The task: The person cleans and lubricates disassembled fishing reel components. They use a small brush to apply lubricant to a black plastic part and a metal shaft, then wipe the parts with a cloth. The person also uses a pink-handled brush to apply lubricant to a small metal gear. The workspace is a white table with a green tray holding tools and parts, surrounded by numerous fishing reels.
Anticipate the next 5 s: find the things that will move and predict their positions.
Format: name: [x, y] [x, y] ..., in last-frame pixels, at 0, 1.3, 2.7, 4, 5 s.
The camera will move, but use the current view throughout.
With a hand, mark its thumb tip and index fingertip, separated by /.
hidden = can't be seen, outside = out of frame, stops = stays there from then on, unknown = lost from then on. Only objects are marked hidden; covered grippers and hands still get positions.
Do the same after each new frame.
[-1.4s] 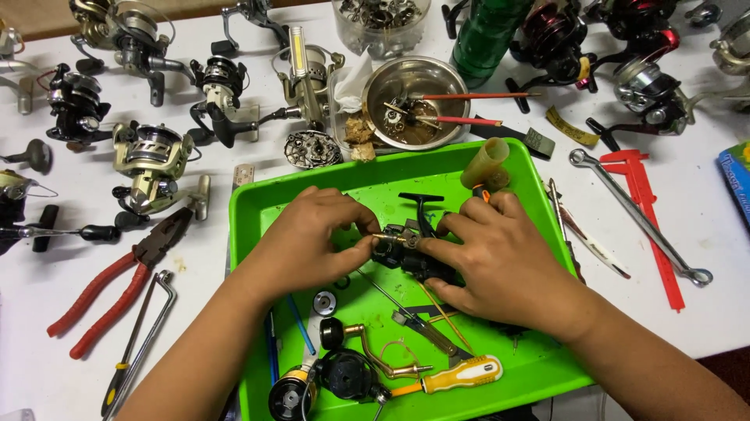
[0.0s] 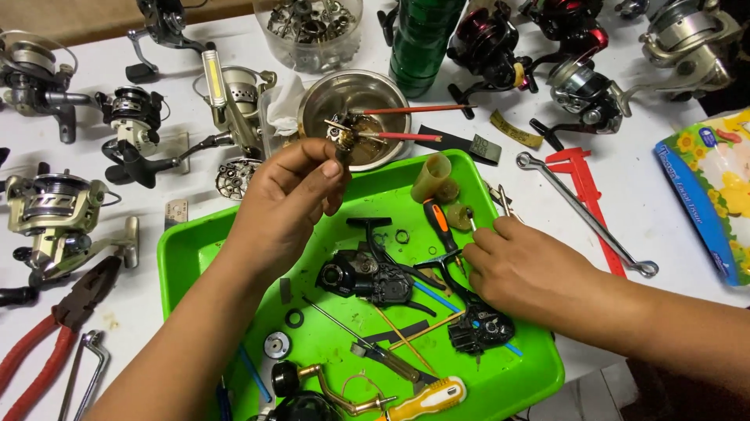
small metal pinion gear shaft: [345, 145] [341, 152] [337, 148] [381, 202] [383, 207]
pink-handled brush: [475, 232] [482, 236] [507, 235] [492, 173] [497, 166]
left hand: [336, 170]/[340, 165] [333, 170]/[336, 167] [329, 170]/[329, 164] [366, 209]/[366, 210] [369, 212]/[369, 214]
right hand: [487, 269]/[497, 281] [502, 287]/[506, 292] [504, 234]/[493, 229] [483, 173]/[482, 172] [494, 163]/[495, 165]

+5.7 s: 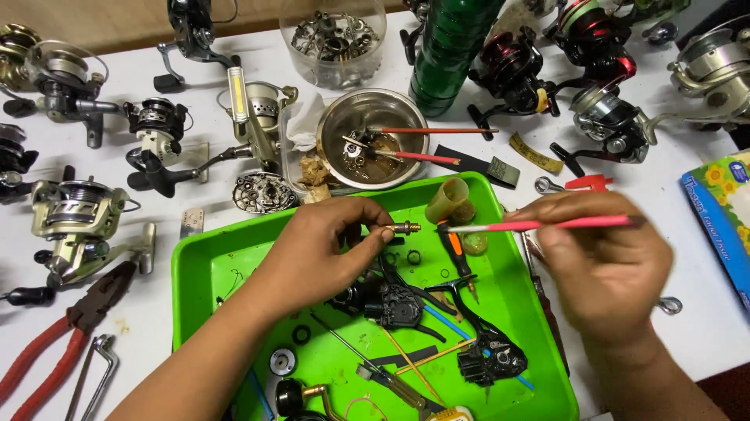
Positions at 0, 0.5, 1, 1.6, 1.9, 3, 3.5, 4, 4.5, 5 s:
pink-handled brush: [539, 225] [499, 249] [496, 259] [554, 201] [510, 204] [554, 186] [521, 227] [516, 223] [508, 232] [510, 232]
right hand: [546, 229]/[552, 219] [499, 254]/[500, 247] [498, 270]/[495, 262] [552, 197]/[550, 196] [504, 204]/[500, 203] [562, 180]/[563, 174] [526, 229]/[540, 223] [520, 222]/[537, 217] [513, 228]/[521, 224] [514, 229]/[523, 224]

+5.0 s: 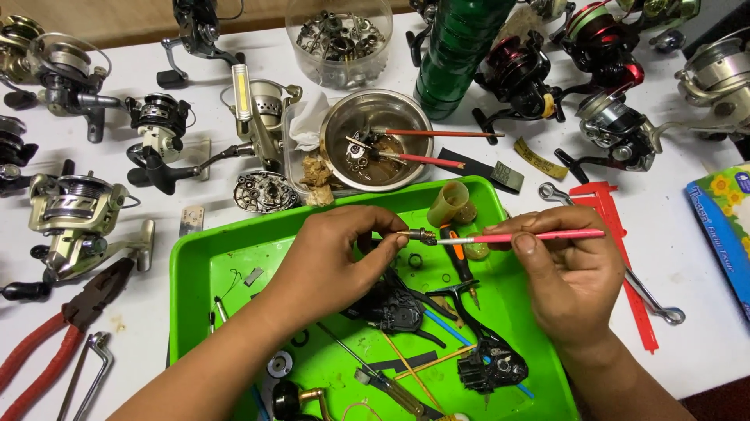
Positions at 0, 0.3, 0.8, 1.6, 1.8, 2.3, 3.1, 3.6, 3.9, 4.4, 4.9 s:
small metal pinion gear shaft: [420, 235] [419, 234] [418, 236] [397, 219] [395, 219] [396, 219] [397, 215] [400, 220] [407, 218] stops
pink-handled brush: [516, 237] [511, 239] [514, 243] [528, 201] [496, 217] [491, 234] [501, 227] [512, 220] [513, 227] [503, 242] [472, 261]
left hand: [403, 240]/[401, 237] [403, 238]/[401, 236] [402, 237]/[401, 242] [378, 219]/[377, 233] [376, 215]/[376, 233] [378, 215]/[374, 237] [379, 209]/[386, 237] [384, 222]/[393, 220] stops
right hand: [520, 235]/[529, 230] [518, 237]/[526, 231] [520, 245]/[530, 240] [540, 205]/[556, 192] [508, 224]/[520, 214] [501, 240]/[507, 233] [512, 233]/[519, 225] [524, 224]/[537, 215] [519, 226]/[533, 221] [499, 243]/[512, 239] [471, 273]/[476, 267]

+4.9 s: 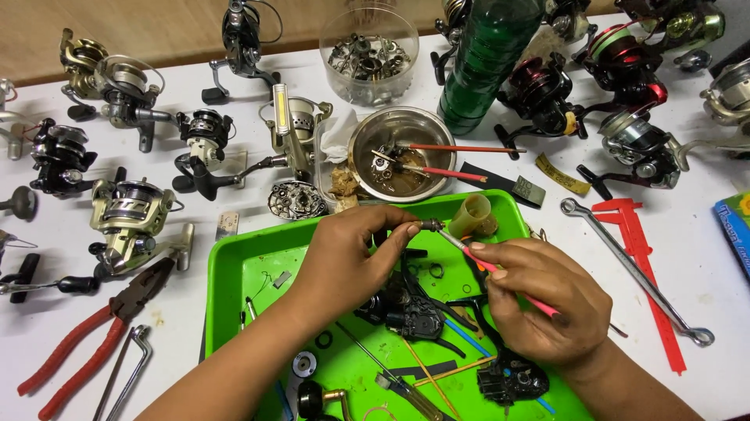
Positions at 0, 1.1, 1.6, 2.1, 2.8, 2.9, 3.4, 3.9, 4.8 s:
pink-handled brush: [495, 270] [499, 268] [483, 281] [498, 278] [592, 215] [570, 213] [520, 209] [529, 199] [545, 233]
left hand: [415, 231]/[416, 227] [411, 223]/[415, 222] [409, 220]/[419, 226] [409, 225]/[421, 235] [405, 223]/[414, 231] stops
right hand: [494, 282]/[499, 276] [502, 280]/[507, 276] [484, 299]/[488, 295] [503, 297]/[508, 290] [588, 207]/[599, 202] [562, 207]/[573, 198] [512, 212]/[514, 204] [524, 196]/[533, 192] [557, 238]/[567, 227]

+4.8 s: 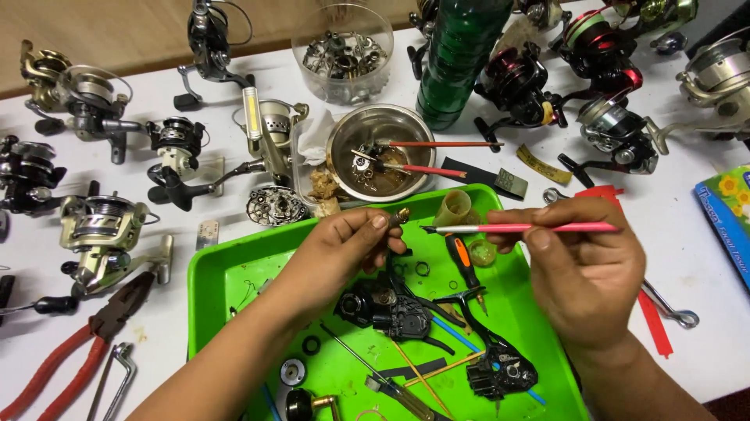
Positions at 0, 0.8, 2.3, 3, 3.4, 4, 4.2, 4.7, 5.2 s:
small metal pinion gear shaft: [398, 218] [404, 224] [407, 224] [406, 220] [406, 219] [370, 195] [365, 190] [369, 191] [372, 189]
pink-handled brush: [521, 228] [512, 239] [503, 248] [498, 253] [500, 255] [635, 238] [533, 252] [522, 309] [502, 304]
left hand: [385, 219]/[400, 237] [388, 224]/[401, 248] [397, 234]/[403, 231] [400, 234]/[399, 223] [397, 235]/[397, 222] [364, 209]/[367, 202] [357, 205]/[359, 196] stops
right hand: [534, 232]/[543, 221] [521, 243]/[529, 238] [509, 255]/[517, 251] [502, 260]/[510, 257] [503, 264]/[515, 261] [642, 236]/[663, 231] [519, 261]/[513, 248] [522, 329]/[510, 316] [515, 337]/[498, 317]

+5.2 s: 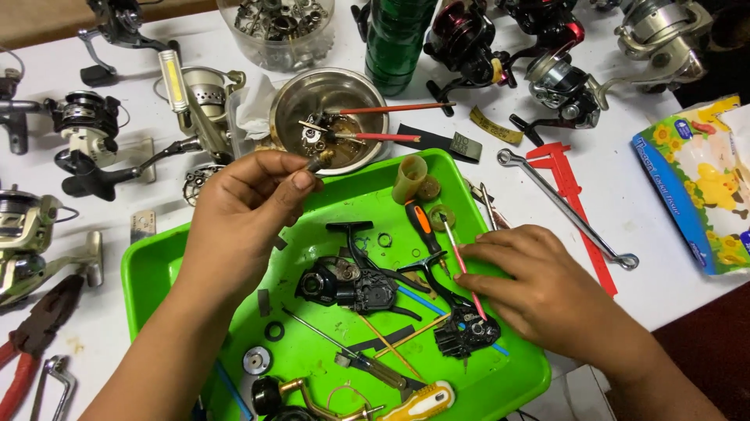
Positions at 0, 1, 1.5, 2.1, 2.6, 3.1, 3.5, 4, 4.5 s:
small metal pinion gear shaft: [319, 160] [363, 200] [386, 221] [400, 239] [435, 220] [401, 203] [380, 195] [358, 188] [340, 235]
pink-handled brush: [463, 267] [446, 309] stops
black plastic reel body: [366, 283] [366, 283] [366, 283] [365, 282] [360, 263] [330, 226] [275, 200] [283, 210] [300, 239]
left hand: [308, 179]/[309, 171] [344, 216]/[325, 215] [331, 270]/[329, 236] [331, 307]/[338, 281] [342, 297]/[341, 256] [307, 253]/[326, 212] [233, 219]/[262, 177] [253, 211]/[274, 186] [323, 287]/[326, 237]
right hand: [477, 297]/[459, 280] [339, 221]/[346, 207] [384, 232]/[374, 220] [402, 244]/[393, 227] [456, 220]/[434, 199] [420, 202]/[398, 183] [397, 194]/[379, 176] [374, 193]/[362, 173] [354, 243]/[342, 231]

